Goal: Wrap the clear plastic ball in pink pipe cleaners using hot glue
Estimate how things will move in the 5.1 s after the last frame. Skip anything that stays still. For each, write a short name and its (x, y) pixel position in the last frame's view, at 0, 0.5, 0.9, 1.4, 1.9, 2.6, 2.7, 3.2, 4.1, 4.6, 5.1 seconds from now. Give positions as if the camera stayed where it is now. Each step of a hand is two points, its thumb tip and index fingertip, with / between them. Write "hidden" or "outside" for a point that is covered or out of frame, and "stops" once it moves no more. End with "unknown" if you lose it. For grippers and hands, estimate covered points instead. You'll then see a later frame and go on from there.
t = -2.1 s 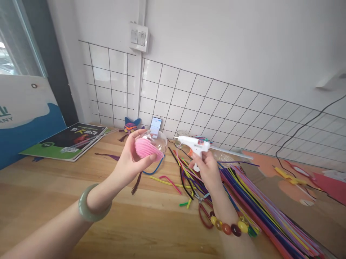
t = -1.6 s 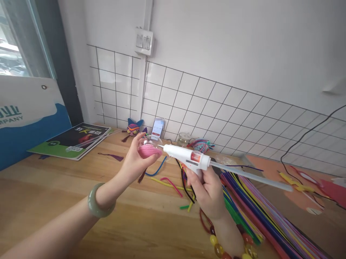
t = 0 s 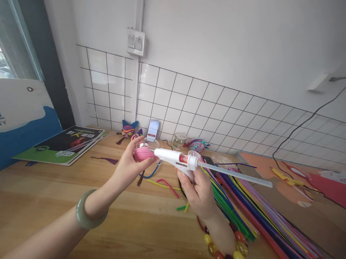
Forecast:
clear plastic ball half wrapped in pink: (146, 150) (147, 150) (148, 150) (148, 151) (148, 151) (148, 151) (148, 151) (149, 151) (149, 151) (147, 149) (124, 131)
white hot glue gun: (178, 160) (179, 160) (180, 159) (180, 159) (181, 158) (182, 158) (182, 158) (182, 158) (183, 158) (192, 151) (155, 184)
left hand: (157, 156)/(145, 137) (158, 157)/(146, 138) (158, 157)/(146, 137) (158, 157)/(147, 138) (158, 157)/(147, 138) (158, 158)/(148, 139) (158, 158)/(148, 139) (158, 158)/(148, 139) (159, 158)/(148, 139) (155, 155)/(146, 137) (132, 133)/(119, 119)
right hand: (180, 172)/(176, 162) (180, 172)/(177, 161) (182, 172)/(178, 160) (182, 171)/(178, 159) (183, 171)/(179, 157) (183, 170)/(179, 157) (184, 170)/(180, 157) (184, 170)/(180, 157) (185, 170)/(180, 158) (193, 159)/(188, 162) (157, 182)/(162, 190)

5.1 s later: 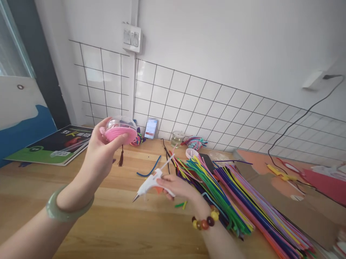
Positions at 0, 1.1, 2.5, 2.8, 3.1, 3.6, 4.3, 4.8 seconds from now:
clear plastic ball half wrapped in pink: (121, 130) (159, 162) (160, 164) (159, 164) (159, 165) (152, 156) (150, 154) (159, 164)
white hot glue gun: (153, 183) (144, 192) stops
left hand: (129, 132)/(114, 117) (161, 161)/(155, 147) (156, 155)/(158, 145) (157, 156)/(158, 145) (157, 157)/(159, 145) (150, 149)/(151, 138) (148, 148)/(149, 137) (160, 157)/(157, 147)
right hand: (155, 180)/(160, 188) (160, 175)/(168, 151) (160, 178)/(168, 151) (159, 179)/(167, 151) (159, 179)/(167, 152) (183, 161)/(186, 145) (181, 169)/(183, 172) (183, 166)/(193, 168)

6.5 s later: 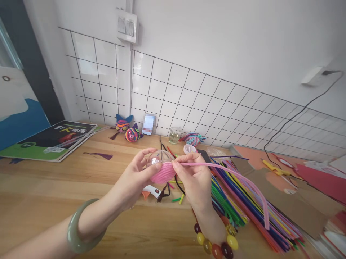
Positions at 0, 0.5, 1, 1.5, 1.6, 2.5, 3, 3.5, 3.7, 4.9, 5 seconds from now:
long pink pipe cleaner: (224, 168) (224, 168) (224, 167) (219, 165) (220, 165) (210, 161) (205, 159) (201, 161) (199, 162) (189, 162) (188, 162)
left hand: (164, 162)/(157, 151) (165, 163)/(156, 152) (165, 164)/(156, 153) (164, 163)/(155, 152) (163, 163)/(155, 152) (164, 163)/(155, 151) (161, 162)/(156, 150) (158, 161)/(156, 149) (157, 161)/(156, 149) (155, 165)/(153, 147) (155, 165)/(153, 147)
right hand: (173, 161)/(184, 162) (171, 162)/(181, 163) (170, 163)/(178, 163) (173, 159)/(179, 160) (173, 159)/(179, 159) (172, 160)/(180, 158) (176, 158)/(180, 160) (175, 158)/(179, 162) (175, 158)/(178, 162) stops

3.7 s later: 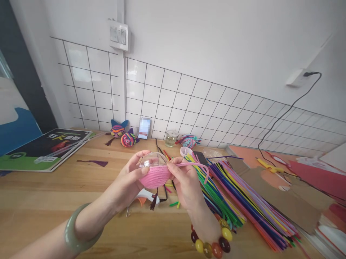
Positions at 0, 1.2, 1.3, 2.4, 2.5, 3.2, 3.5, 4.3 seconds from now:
long pink pipe cleaner: (192, 164) (182, 165) (181, 165) (178, 164) stops

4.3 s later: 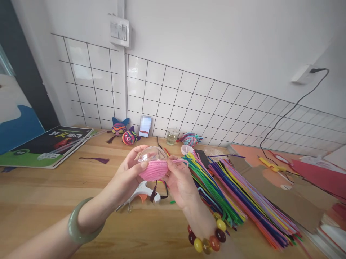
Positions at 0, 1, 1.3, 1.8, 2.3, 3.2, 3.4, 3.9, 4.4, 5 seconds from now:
clear plastic ball half wrapped in pink: (153, 163) (153, 163) (154, 163) (155, 162) (154, 162) (151, 161) (151, 162) (151, 161) (130, 141) (124, 138)
white hot glue gun: (140, 190) (140, 190) (140, 190) (140, 190) (140, 190) (140, 190) (140, 190) (140, 190) (140, 190) (148, 171)
long pink pipe cleaner: (178, 160) (172, 160) (174, 161) (177, 161) (179, 162) (183, 157) (190, 158) (189, 153) (168, 124) (170, 118)
left hand: (150, 160)/(148, 148) (148, 161)/(148, 146) (148, 159)/(151, 144) (141, 153)/(152, 143) (154, 162)/(152, 145) (156, 160)/(153, 149) (157, 160)/(151, 149) (154, 159)/(151, 148) (127, 137)/(134, 127) (112, 130)/(125, 124)
right hand: (167, 159)/(169, 162) (166, 157)/(160, 157) (167, 157)/(159, 155) (169, 157)/(161, 155) (156, 166)/(165, 153) (168, 157)/(165, 153) (173, 156)/(168, 155) (171, 158)/(168, 156) (153, 179)/(151, 180) (153, 176)/(156, 178)

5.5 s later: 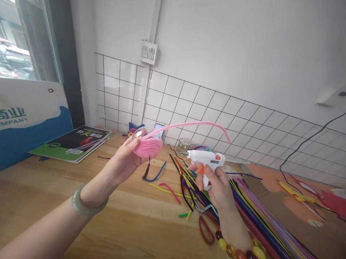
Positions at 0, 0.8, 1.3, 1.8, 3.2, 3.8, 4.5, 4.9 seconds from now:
clear plastic ball half wrapped in pink: (148, 143) (157, 153) stops
white hot glue gun: (206, 160) (194, 177) (193, 179) (192, 179) (194, 177) (193, 177) (195, 177) (215, 165)
long pink pipe cleaner: (190, 123) (190, 140) (194, 144) (193, 149) (193, 148) (192, 149) (191, 148) (189, 143)
left hand: (142, 137)/(149, 131) (155, 148)/(160, 141) (157, 150)/(159, 143) (158, 151)/(158, 142) (158, 151)/(158, 140) (158, 151)/(159, 142) (157, 151)/(159, 142) (155, 147)/(159, 141)
right hand: (204, 164)/(195, 169) (185, 184)/(184, 170) (185, 185)/(186, 172) (184, 185)/(186, 173) (186, 185)/(186, 173) (186, 184)/(186, 172) (188, 184)/(187, 173) (207, 171)/(196, 179)

